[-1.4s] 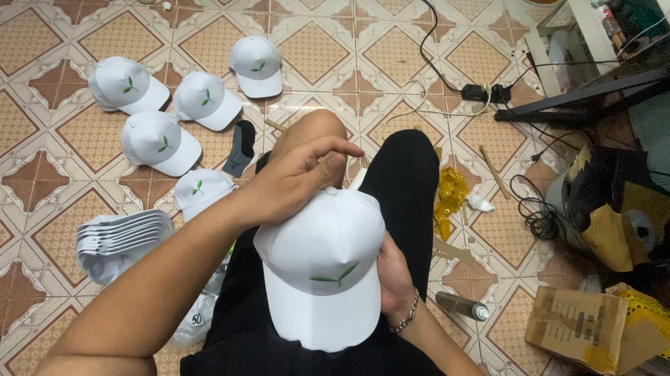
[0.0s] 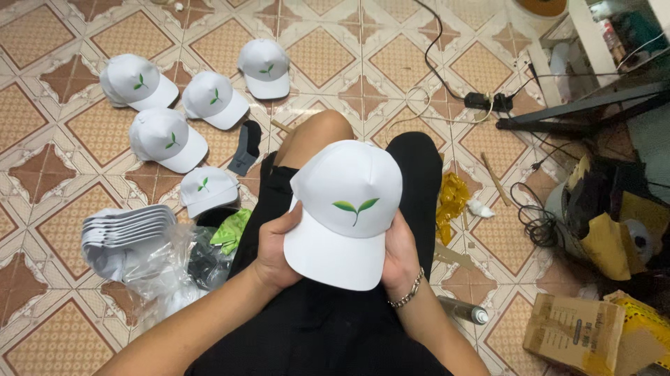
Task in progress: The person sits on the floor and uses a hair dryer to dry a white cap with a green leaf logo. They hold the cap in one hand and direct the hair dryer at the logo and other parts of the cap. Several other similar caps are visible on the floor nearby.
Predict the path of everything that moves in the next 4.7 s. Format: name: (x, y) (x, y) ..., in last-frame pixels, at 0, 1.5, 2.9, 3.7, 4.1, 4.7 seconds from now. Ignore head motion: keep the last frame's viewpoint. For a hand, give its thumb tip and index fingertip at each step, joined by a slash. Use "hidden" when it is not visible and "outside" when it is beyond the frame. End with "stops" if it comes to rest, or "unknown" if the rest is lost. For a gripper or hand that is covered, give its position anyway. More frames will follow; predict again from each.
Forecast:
white cap with green leaf logo: (343, 212) (266, 78) (268, 81) (272, 92) stops
left hand: (298, 200)/(332, 198) (237, 66)/(246, 72) (247, 70)/(250, 75) (247, 84)/(252, 91) (251, 76)/(255, 77) (252, 79)/(252, 86)
right hand: (382, 198)/(351, 192) (299, 76)/(294, 82) (299, 82)/(298, 84) (299, 81)/(294, 91) stops

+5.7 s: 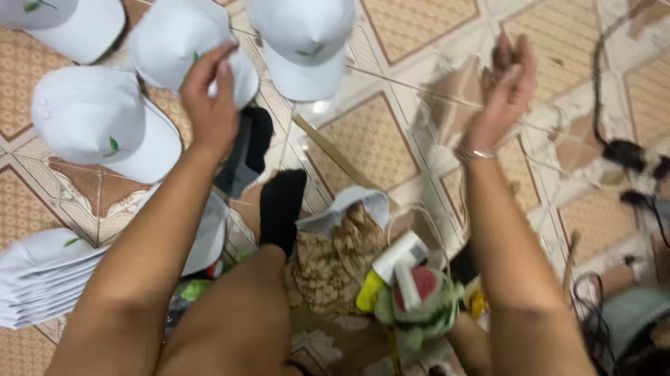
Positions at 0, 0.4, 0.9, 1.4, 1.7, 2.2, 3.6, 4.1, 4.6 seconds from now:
white cap with green leaf logo: (349, 209) (349, 209) (349, 209) (352, 219) outside outside outside (501, 324) (533, 335)
white cap with green leaf logo: (204, 232) (204, 232) (204, 232) (204, 232) (204, 232) (204, 232) (204, 232) (165, 221) (69, 351)
left hand: (225, 67)/(231, 51) (220, 284)/(226, 272) outside (324, 240)/(317, 234) outside outside (167, 195)/(177, 189) (181, 235)/(158, 251) (68, 374)/(43, 333)
right hand: (512, 71)/(520, 46) outside/(614, 367) outside outside outside outside outside outside outside

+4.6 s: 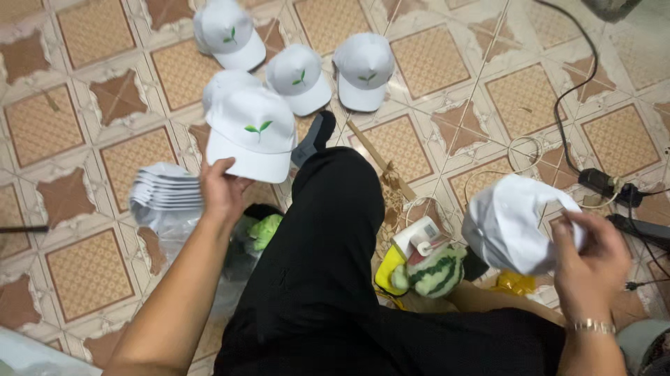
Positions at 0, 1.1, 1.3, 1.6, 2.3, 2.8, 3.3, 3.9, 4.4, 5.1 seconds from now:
white cap with green leaf logo: (518, 225) (605, 294) (566, 295) (563, 248) (472, 182) (493, 156) (512, 351) (388, 375) (394, 370) (404, 373)
white cap with green leaf logo: (251, 133) (464, 220) (479, 244) stops
watermelon plush toy: (432, 270) (432, 270) (432, 270) (432, 270) (446, 305) (528, 299) hidden outside outside outside
left hand: (230, 161)/(225, 141) (480, 209)/(473, 195) (522, 267)/(534, 261) (519, 256)/(532, 240) (442, 201)/(456, 169) (482, 201)/(491, 171) outside (371, 348)/(348, 289) (397, 368)/(403, 334) (390, 361)/(402, 320)
right hand: (559, 228)/(567, 220) outside outside (618, 273)/(584, 254) (426, 311)/(460, 286) (508, 298)/(542, 277) outside outside/(538, 364) (434, 344)/(471, 331) outside/(402, 366)

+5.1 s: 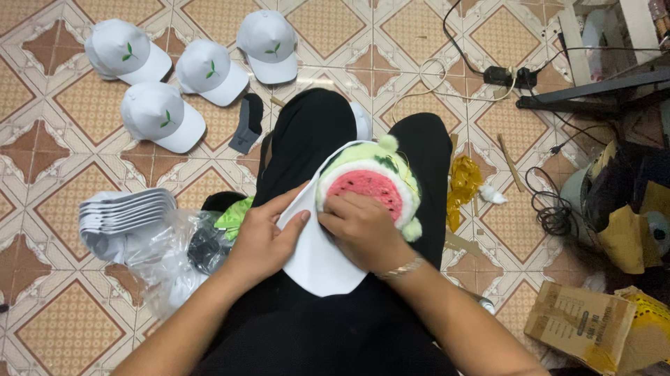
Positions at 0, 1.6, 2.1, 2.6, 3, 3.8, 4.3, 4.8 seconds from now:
white cap with green leaf logo: (330, 230) (237, 113) (275, 93) (283, 95) (342, 199) (333, 265) (336, 266) (334, 275)
watermelon plush toy: (368, 190) (246, 81) (296, 88) (314, 64) (399, 183) hidden hidden hidden
brown and cream patterned cloth: (327, 200) (327, 200) (321, 238) (323, 215) (614, 240) (407, 254) (408, 249) (414, 254)
left hand: (307, 217)/(310, 188) (215, 90)/(210, 77) (266, 88)/(255, 81) (277, 93)/(272, 88) (321, 192)/(321, 178) (317, 246)/(324, 233) (321, 251)/(325, 236) (342, 220)/(333, 221)
right hand: (321, 226)/(319, 218) (536, 189)/(537, 182) (335, 243)/(331, 234) (344, 199)/(338, 206) (644, 253)/(637, 200) (358, 265)/(343, 234) (352, 264)/(349, 243) (350, 260)/(351, 213)

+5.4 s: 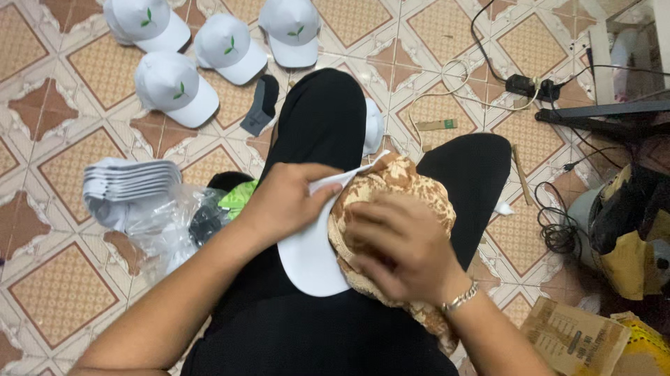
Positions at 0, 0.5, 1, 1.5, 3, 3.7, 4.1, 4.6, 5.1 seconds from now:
white cap with green leaf logo: (325, 235) (326, 231) (332, 206) (340, 179) (343, 194) (334, 237) (335, 228) (284, 132) (305, 77)
watermelon plush toy: hidden hidden hidden hidden hidden (417, 211) (410, 195) (369, 104) (343, 43)
brown and cream patterned cloth: (396, 219) (400, 214) (399, 232) (378, 220) (394, 218) (365, 248) (362, 244) (319, 100) (313, 50)
left hand: (337, 187)/(337, 176) (319, 263)/(320, 263) (306, 215)/(318, 202) (327, 231)/(327, 219) (321, 230)/(317, 249) (367, 191)/(365, 183) (358, 198)/(352, 196) (285, 74)/(280, 71) (283, 36)/(287, 31)
right hand: (350, 259)/(349, 232) (328, 234)/(339, 234) (365, 341)/(337, 290) (353, 245)/(346, 233) (330, 252)/(324, 233) (369, 244)/(380, 208) (367, 212)/(368, 208) (503, 130)/(502, 127) (361, 221)/(359, 219)

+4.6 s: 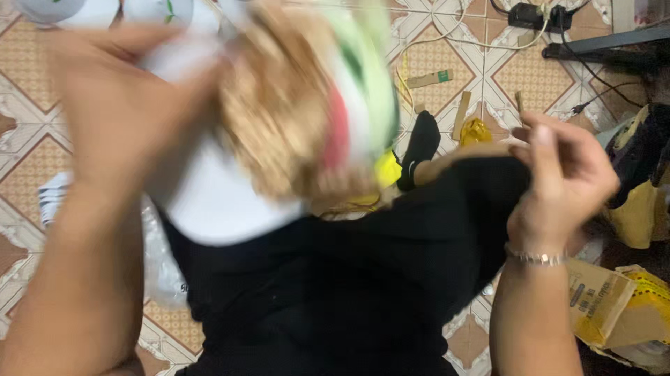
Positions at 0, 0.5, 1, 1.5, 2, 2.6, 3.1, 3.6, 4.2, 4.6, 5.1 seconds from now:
white cap with green leaf logo: (236, 157) (259, 45) (278, 57) (297, 75) (318, 204) (323, 301) (324, 293) (327, 298) (323, 306) (332, 275) (305, 262)
watermelon plush toy: (351, 99) outside outside outside (375, 102) (381, 178) (361, 191) (358, 208) (363, 203) (368, 182) (379, 181)
brown and cream patterned cloth: (277, 104) (264, 2) (276, 5) (301, 11) (326, 139) (341, 179) (310, 199) (322, 228) (320, 220) (296, 202) (328, 171)
yellow and navy cloth: (387, 169) (387, 169) (389, 176) (352, 202) (624, 213) (367, 275) (371, 254) (375, 264) (365, 281) (358, 224) (354, 251)
left hand: (217, 73)/(211, 64) outside outside (260, 6)/outside (260, 156)/(259, 117) (297, 259)/(282, 203) (294, 266)/(237, 192) (300, 274)/(239, 193) (303, 298)/(241, 208) (304, 302)/(274, 212) (266, 247)/(259, 181)
right hand: (538, 125)/(535, 117) (353, 188)/(351, 185) (353, 195)/(348, 189) (347, 210)/(345, 203) outside/(662, 216) (331, 303)/(321, 264) (317, 271)/(303, 251) (351, 290)/(309, 252) (346, 312)/(319, 280) (325, 257)/(305, 242) (350, 341)/(326, 321)

